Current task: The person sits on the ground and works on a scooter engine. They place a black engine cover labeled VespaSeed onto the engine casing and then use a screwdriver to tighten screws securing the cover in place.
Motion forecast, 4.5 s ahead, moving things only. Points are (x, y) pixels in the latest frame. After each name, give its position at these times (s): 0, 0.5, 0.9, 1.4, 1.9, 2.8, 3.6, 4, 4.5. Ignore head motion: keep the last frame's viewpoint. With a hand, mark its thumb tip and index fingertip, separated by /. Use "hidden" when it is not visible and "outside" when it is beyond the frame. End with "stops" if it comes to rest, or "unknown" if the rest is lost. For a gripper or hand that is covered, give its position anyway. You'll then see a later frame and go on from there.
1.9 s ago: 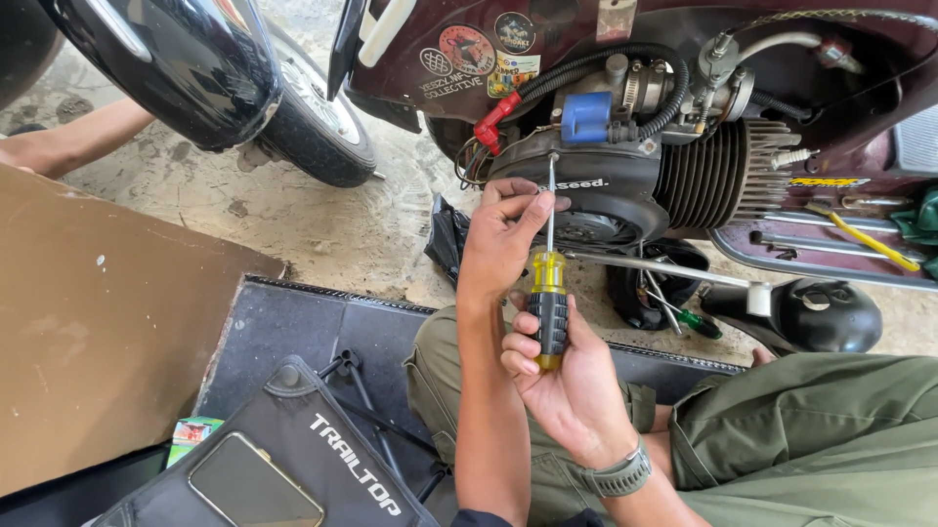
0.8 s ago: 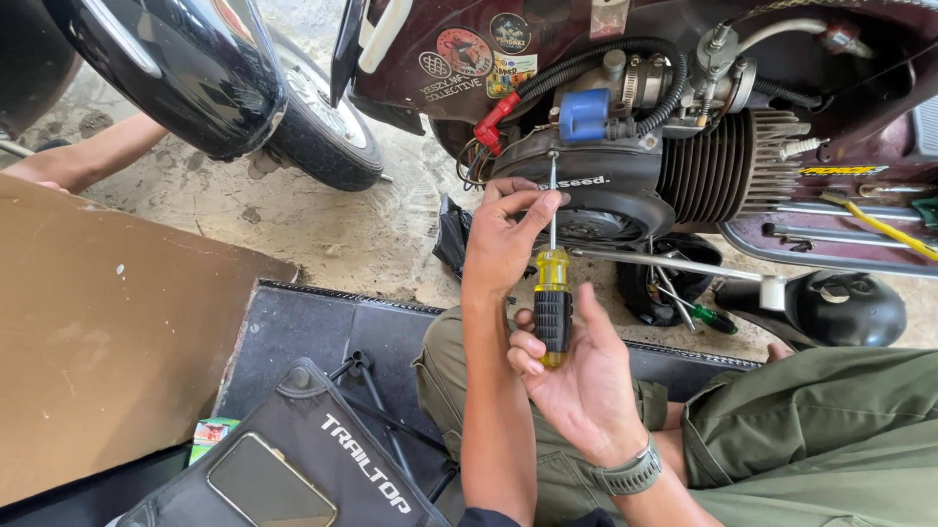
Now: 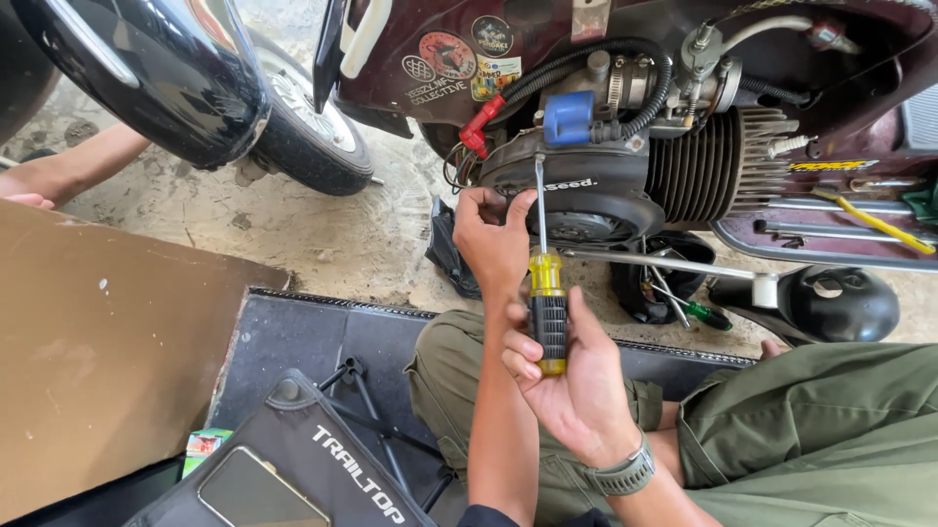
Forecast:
left hand: (531, 189)/(500, 204) (531, 188)/(499, 203) (529, 188)/(502, 204) (522, 205)/(552, 209) (541, 205)/(557, 212) (548, 196)/(554, 208) (541, 196)/(552, 210) (537, 197)/(564, 223) (542, 215)/(559, 245)
right hand: (564, 291)/(529, 298) (567, 287)/(514, 295) (564, 284)/(527, 302) (569, 277)/(528, 286) (558, 282)/(531, 300) (568, 279)/(524, 290) (558, 283)/(522, 292) (553, 269)/(512, 292) (557, 266)/(520, 289)

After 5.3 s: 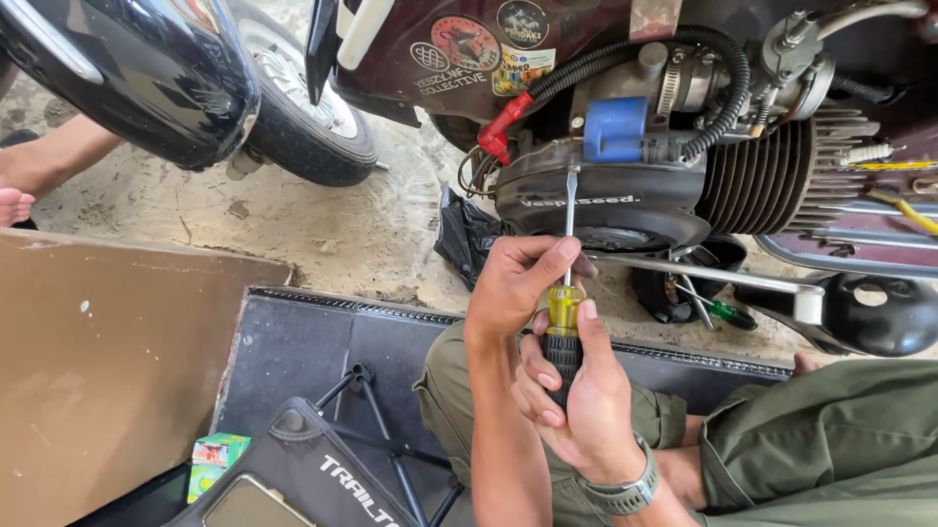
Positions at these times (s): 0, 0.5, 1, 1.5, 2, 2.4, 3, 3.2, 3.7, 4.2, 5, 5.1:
yellow and black screwdriver: (564, 303) (558, 301) (562, 306) (563, 302) (567, 304) (561, 300) (558, 305) (573, 332) (697, 354) (623, 357) (457, 258) (452, 254)
left hand: (574, 240)/(589, 278) (570, 230)/(596, 229) (574, 229)/(579, 249) (579, 230)/(590, 233) (585, 218)/(577, 232) (585, 218)/(578, 251) (580, 215)/(571, 249) (597, 247)/(591, 279) (698, 313)/(695, 332) (615, 312)/(610, 336) (462, 197)/(451, 189) (467, 193)/(455, 183)
right hand: (589, 301)/(536, 331) (580, 304)/(530, 317) (588, 299)/(532, 328) (587, 299)/(541, 332) (589, 299)/(539, 312) (587, 283)/(536, 322) (594, 284)/(533, 318) (589, 326)/(545, 347) (687, 380)/(691, 348) (718, 283)/(729, 230) (705, 267)/(711, 220) (705, 263)/(710, 218)

